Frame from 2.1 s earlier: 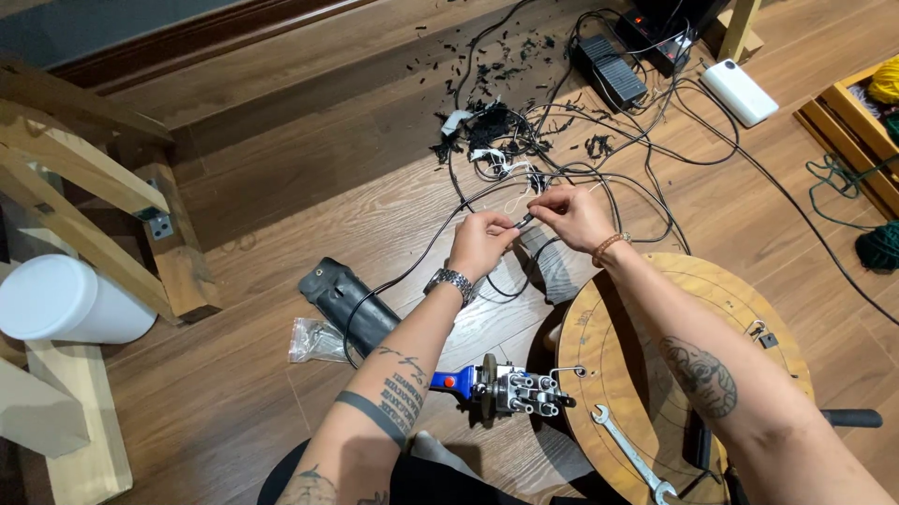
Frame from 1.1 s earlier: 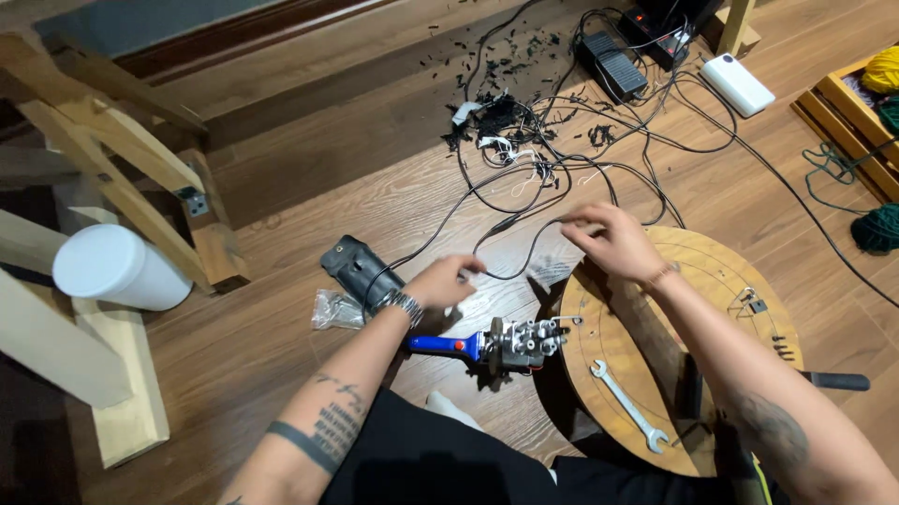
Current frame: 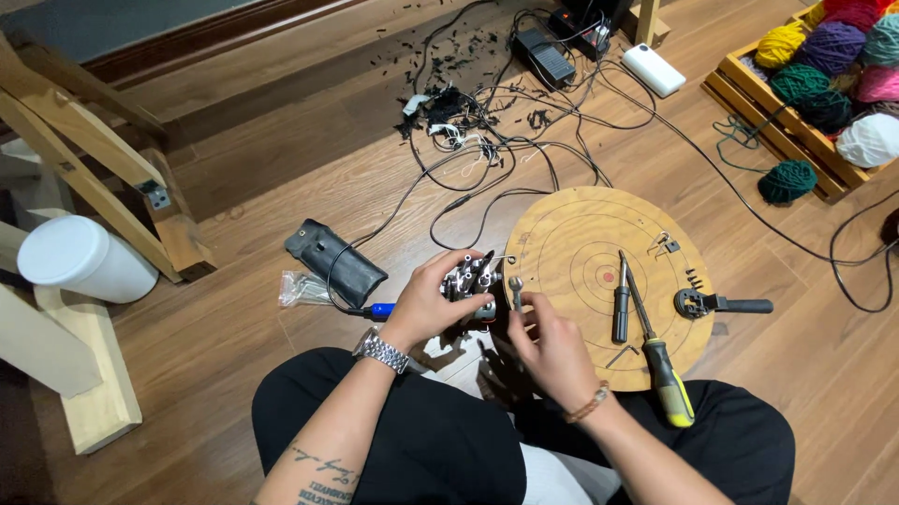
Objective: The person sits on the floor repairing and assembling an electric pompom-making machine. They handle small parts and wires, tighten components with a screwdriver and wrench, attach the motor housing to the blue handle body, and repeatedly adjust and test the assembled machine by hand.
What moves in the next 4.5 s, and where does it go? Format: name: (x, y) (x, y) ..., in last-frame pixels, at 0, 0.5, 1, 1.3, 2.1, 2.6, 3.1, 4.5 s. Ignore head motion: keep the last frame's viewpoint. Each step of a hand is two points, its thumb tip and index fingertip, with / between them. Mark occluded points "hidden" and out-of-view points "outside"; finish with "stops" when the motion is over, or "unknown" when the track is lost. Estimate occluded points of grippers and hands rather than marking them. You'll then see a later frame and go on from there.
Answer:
silver open-ended wrench: (518, 303) (500, 301) (496, 298) (497, 298) (506, 337) (519, 331) (497, 295) (495, 290)
left hand: (488, 300)/(482, 253) (475, 299)/(476, 253) (459, 313)/(465, 274) stops
right hand: (512, 318)/(514, 303) (494, 311)/(500, 309) (490, 305)/(489, 300) (490, 303)/(489, 309) (486, 297)/(487, 324) (499, 300)/(497, 323) (483, 303)/(490, 307) (487, 293)/(490, 296)

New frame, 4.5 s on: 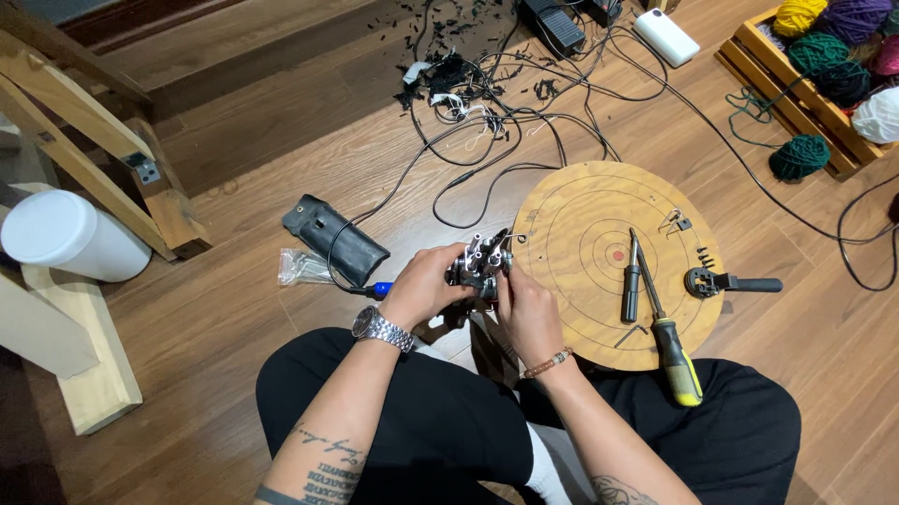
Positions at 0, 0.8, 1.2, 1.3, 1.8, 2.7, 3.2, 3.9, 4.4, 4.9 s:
silver open-ended wrench: (506, 271) (508, 264) (507, 266) (508, 264) (531, 340) (518, 278) (503, 262) stops
right hand: (498, 275)/(501, 277) (498, 274)/(502, 293) (501, 269)/(504, 296) (498, 270)/(505, 298) (503, 269)/(513, 299) (506, 289)/(515, 308) (497, 276)/(501, 286) (496, 270)/(500, 282) (495, 267)/(499, 278) (493, 272)/(498, 285)

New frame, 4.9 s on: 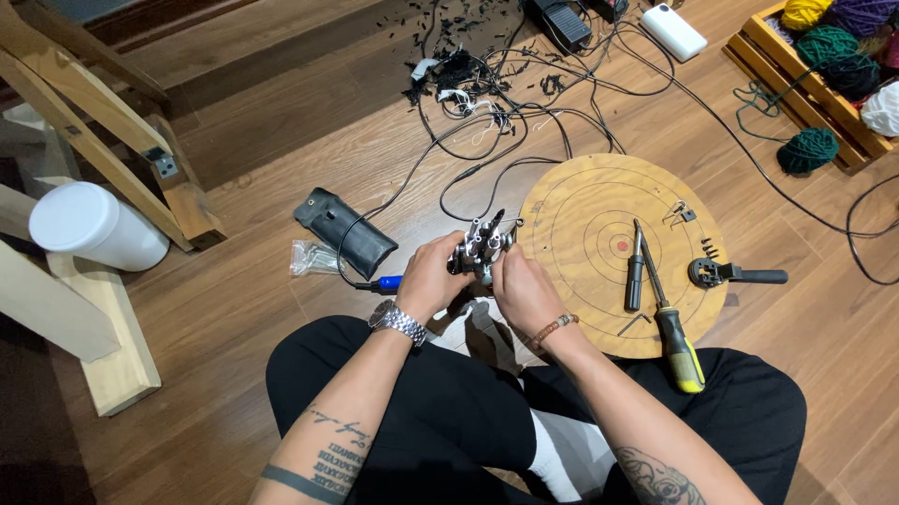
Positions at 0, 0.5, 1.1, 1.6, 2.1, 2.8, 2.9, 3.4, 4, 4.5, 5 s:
silver open-ended wrench: (506, 245) (508, 249) (481, 271) (459, 268) (455, 263) (461, 268) (460, 268) (457, 265) (465, 253) (519, 276) (509, 277)
left hand: (472, 278)/(472, 246) (474, 280)/(475, 249) (475, 263)/(457, 241) (456, 281)/(454, 229) (455, 280)/(455, 234) (463, 279)/(458, 238) (464, 280)/(457, 239) (457, 280)/(455, 237) (464, 281)/(455, 238) (461, 268)/(450, 248) (456, 263)/(447, 249)
right hand: (497, 258)/(502, 272) (499, 262)/(505, 279) (485, 288)/(478, 290) (461, 281)/(467, 291) (454, 275)/(467, 293) (465, 281)/(472, 296) (468, 283)/(474, 299) (458, 279)/(465, 294) (475, 269)/(478, 263) (522, 279)/(519, 273) (511, 284)/(507, 272)

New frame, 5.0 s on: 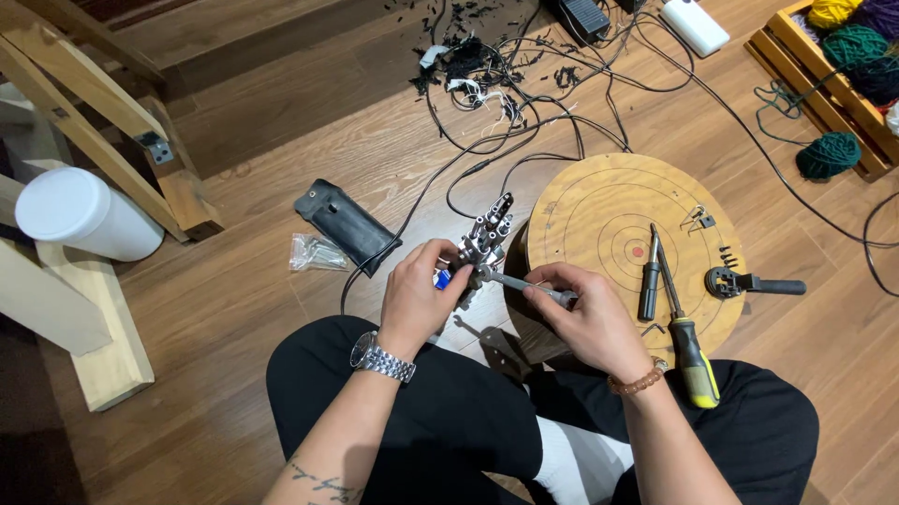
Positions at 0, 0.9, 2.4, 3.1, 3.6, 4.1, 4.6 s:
tufting machine with blue handle: (478, 252) (476, 254) (474, 248) (461, 263) (463, 257) (480, 252) (479, 243)
silver open-ended wrench: (525, 286) (518, 286) (483, 269) hidden hidden (483, 262) (492, 257)
left hand: (467, 269)/(458, 253) (461, 260)/(460, 263) (483, 287)/(450, 230) (483, 275)/(470, 239) (478, 278)/(474, 238) (478, 282)/(476, 243) (475, 273)/(470, 240)
right hand: (528, 294)/(523, 281) (524, 296)/(517, 282) (496, 287)/(493, 274) (470, 235)/(471, 246) (483, 252)/(484, 258) (495, 289)/(503, 292) (494, 289)/(503, 291)

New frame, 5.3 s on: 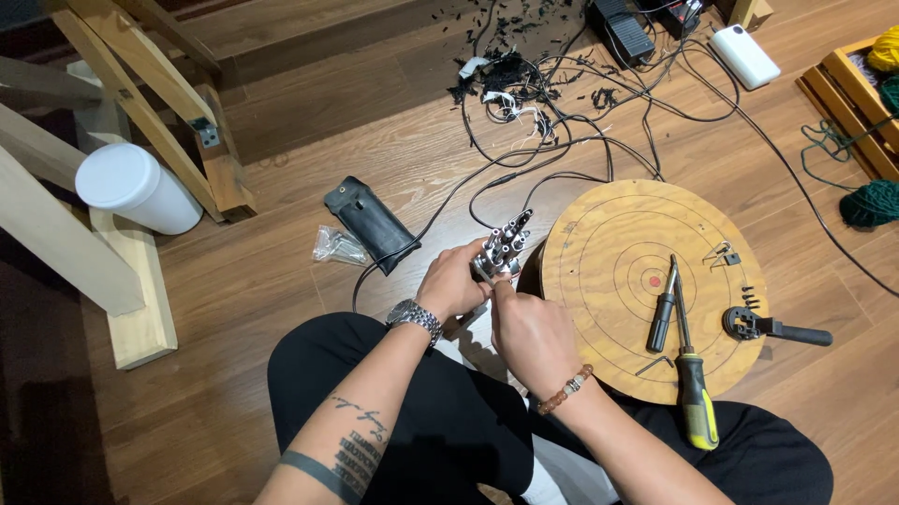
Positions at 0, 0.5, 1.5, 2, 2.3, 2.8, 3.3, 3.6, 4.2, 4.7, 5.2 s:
tufting machine with blue handle: (494, 257) (496, 259) (490, 266) (497, 260) (508, 254) (512, 216) (504, 211) (524, 182) (507, 166) (502, 161) (488, 165)
silver open-ended wrench: (489, 278) (488, 280) (603, 280) stops
left hand: (494, 287)/(495, 247) (494, 291)/(494, 251) (468, 319)/(444, 269) (461, 309)/(449, 303) (453, 296)/(445, 291) (430, 257)/(416, 254) (463, 258)/(421, 258) (482, 258)/(457, 255) (498, 262)/(491, 261) (491, 244)/(487, 244) (494, 247)/(489, 247)
right hand: (501, 304)/(501, 310) (501, 311)/(500, 308) (605, 314)/(612, 280) (556, 272)/(566, 235) (568, 229)/(572, 200) (612, 205)/(619, 169) (601, 207)/(607, 160) (617, 166)/(636, 86) (532, 241)/(538, 228) (492, 237)/(504, 213) (472, 233)/(480, 236)

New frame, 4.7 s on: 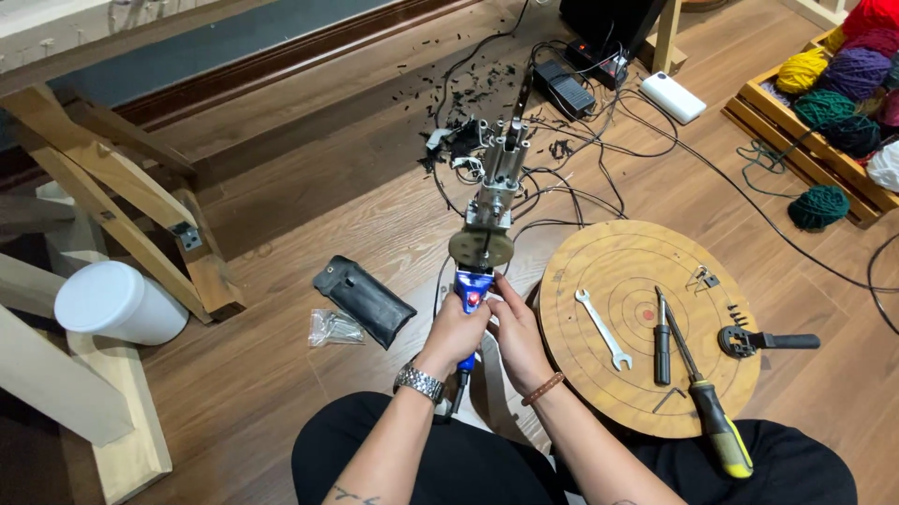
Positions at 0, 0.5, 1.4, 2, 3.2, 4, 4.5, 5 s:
tufting machine with blue handle: (486, 229) (472, 233) (459, 236) (456, 235) stops
right hand: (489, 301)/(495, 275) (468, 299)/(474, 298) (453, 293)/(458, 298) (453, 296)/(456, 299) stops

